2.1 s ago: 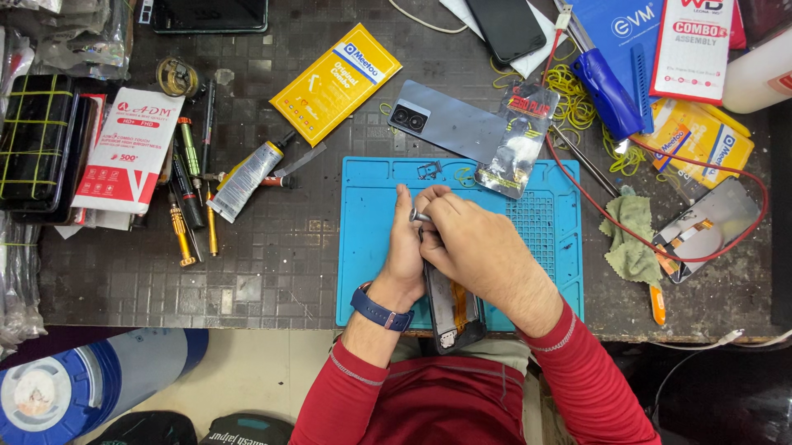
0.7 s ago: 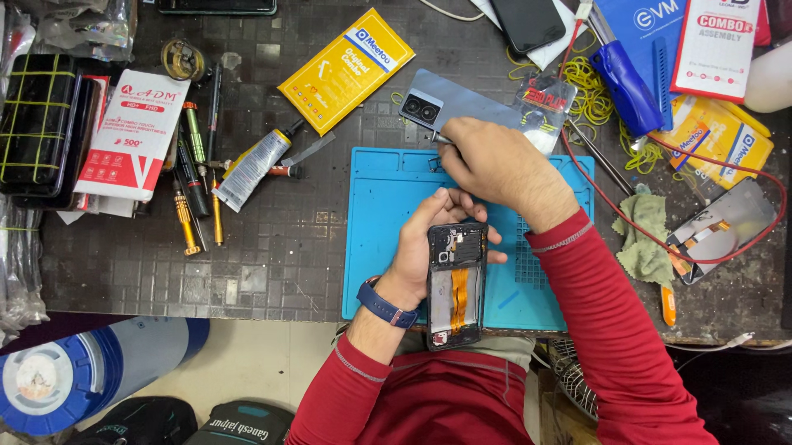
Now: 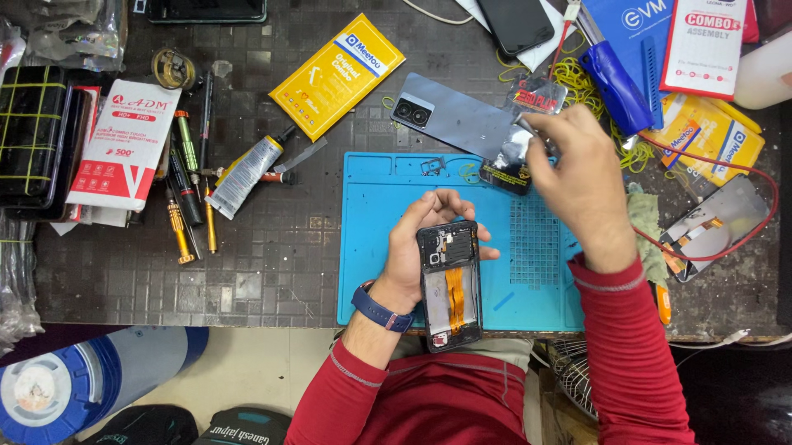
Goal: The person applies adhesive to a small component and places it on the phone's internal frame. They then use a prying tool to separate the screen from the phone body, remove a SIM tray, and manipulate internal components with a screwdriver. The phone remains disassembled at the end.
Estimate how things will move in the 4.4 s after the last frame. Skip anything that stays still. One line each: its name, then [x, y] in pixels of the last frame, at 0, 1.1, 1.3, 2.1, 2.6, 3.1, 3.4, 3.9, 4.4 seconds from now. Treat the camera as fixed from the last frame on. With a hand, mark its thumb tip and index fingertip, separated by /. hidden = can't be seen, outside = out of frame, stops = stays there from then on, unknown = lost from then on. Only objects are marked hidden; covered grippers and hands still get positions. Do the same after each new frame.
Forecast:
opened phone body with orange flex cable: [450, 286] [440, 260] [444, 262] [444, 254] [442, 253] [439, 248] [443, 246] [440, 246] [432, 241]
black plastic phone midframe: [450, 283] [441, 258] [445, 261] [445, 252] [443, 253] [445, 251] [450, 251] [508, 218] [476, 135]
silver precision screwdriver: [526, 127] [578, 190] stops
left hand: [427, 191]/[454, 205] [384, 186]/[409, 196] [382, 187]/[424, 185] [372, 194]/[443, 182] [372, 193]/[436, 185] [378, 191]/[440, 182] [378, 190]/[442, 180] [375, 193]/[428, 178] [363, 208]/[401, 182]
right hand: [536, 144]/[532, 123] [436, 320]/[485, 246] [441, 313]/[488, 251] [443, 299]/[488, 242] [447, 300]/[483, 242] [448, 300]/[487, 234] [456, 297]/[492, 232] [508, 272]/[549, 198] [495, 186]/[504, 111]

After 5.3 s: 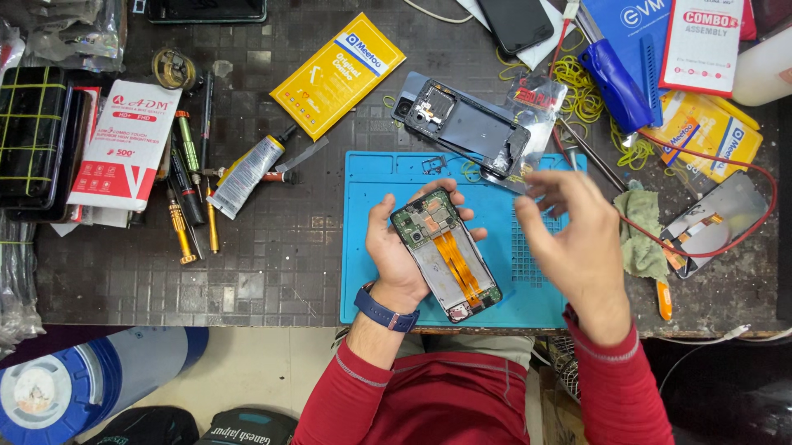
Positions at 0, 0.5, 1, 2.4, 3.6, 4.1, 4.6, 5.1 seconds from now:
opened phone body with orange flex cable: [445, 255] [476, 244] [461, 268] [457, 264] [455, 264] [451, 266] [447, 272] [446, 273]
left hand: [387, 194]/[450, 181] [422, 199]/[466, 194] [465, 242]/[475, 224] [447, 300]/[456, 243] [448, 299]/[453, 255] [448, 300]/[454, 259] stops
right hand: [521, 204]/[530, 179] [497, 280]/[498, 263] [516, 291]/[520, 283] [487, 302]/[476, 272] [480, 288]/[475, 259] [470, 271]/[474, 260] [467, 264]/[471, 254] [465, 266]/[467, 253]

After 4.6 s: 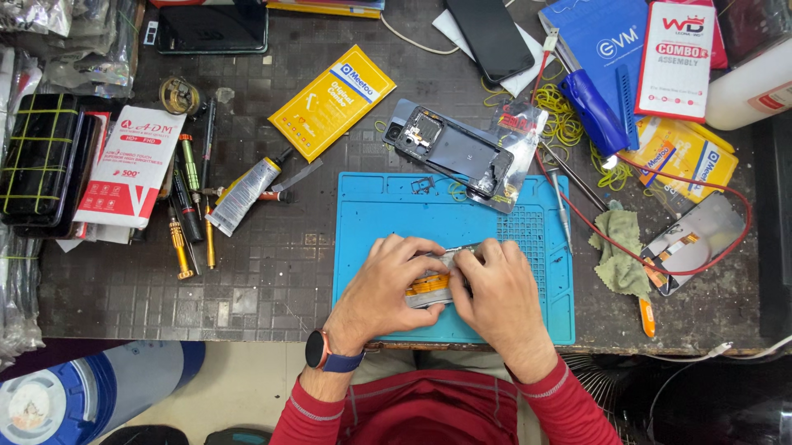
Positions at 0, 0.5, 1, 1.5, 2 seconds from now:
left hand: [439, 310]/[444, 270] [438, 309]/[444, 270] [438, 308]/[443, 265] [441, 306]/[432, 278] [438, 305]/[411, 282]
right hand: [457, 272]/[461, 262] [457, 274]/[458, 261] [464, 272]/[467, 259] [459, 288]/[468, 278] [505, 261]/[485, 260]

